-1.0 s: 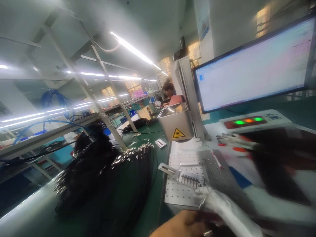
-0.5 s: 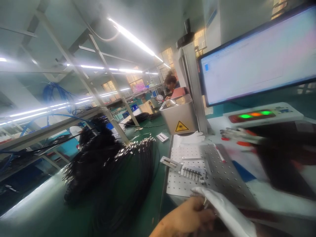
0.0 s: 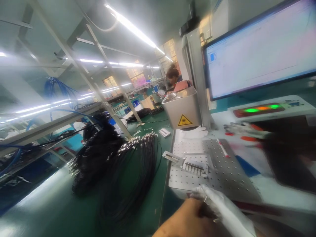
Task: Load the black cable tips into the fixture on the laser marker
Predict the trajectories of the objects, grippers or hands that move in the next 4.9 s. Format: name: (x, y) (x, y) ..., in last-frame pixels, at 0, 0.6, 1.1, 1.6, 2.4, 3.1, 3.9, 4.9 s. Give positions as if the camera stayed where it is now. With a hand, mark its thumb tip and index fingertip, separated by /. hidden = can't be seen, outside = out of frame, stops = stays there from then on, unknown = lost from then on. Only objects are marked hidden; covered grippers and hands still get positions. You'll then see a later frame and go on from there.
bunch of black cables with metal tips: (210, 212) (212, 207) (210, 210) (204, 203) (189, 172) (191, 173) (194, 174) (197, 177)
left hand: (214, 228)/(215, 215) (227, 218)/(225, 217) (212, 229)/(211, 219) (211, 219)/(211, 212) (193, 180)/(191, 181) unknown

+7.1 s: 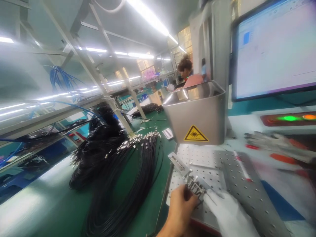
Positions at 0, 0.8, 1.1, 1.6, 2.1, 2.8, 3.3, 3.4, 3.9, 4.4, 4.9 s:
bunch of black cables with metal tips: (192, 190) (193, 192) (192, 191) (187, 187) (191, 187) (190, 190) (185, 188) (186, 188) (188, 185) stops
left hand: (193, 199)/(192, 200) (197, 204)/(196, 204) (195, 202)/(191, 204) (187, 191)/(183, 199) (189, 196)/(185, 202) (191, 198)/(189, 202) (183, 192)/(182, 198) (182, 190)/(181, 194) (188, 194)/(188, 194) (189, 195)/(188, 196) (191, 197)/(189, 197)

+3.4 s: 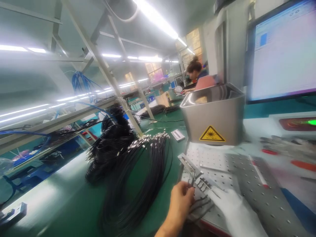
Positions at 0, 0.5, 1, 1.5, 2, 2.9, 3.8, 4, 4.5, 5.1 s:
left hand: (192, 189)/(192, 194) (198, 194)/(199, 194) (200, 195)/(199, 195) (202, 197)/(200, 197) (194, 188)/(193, 192) (196, 189)/(199, 195) (188, 184)/(190, 184) (191, 184)/(196, 187) (196, 191)/(200, 191) (196, 190)/(199, 192)
right hand: (223, 203)/(207, 192) (225, 202)/(207, 192) (221, 201)/(205, 191) (219, 199)/(205, 192) (218, 194)/(204, 190) (218, 192)/(203, 188) (212, 187)/(202, 188) (212, 186)/(203, 188) (211, 189)/(201, 187) (214, 185)/(204, 184)

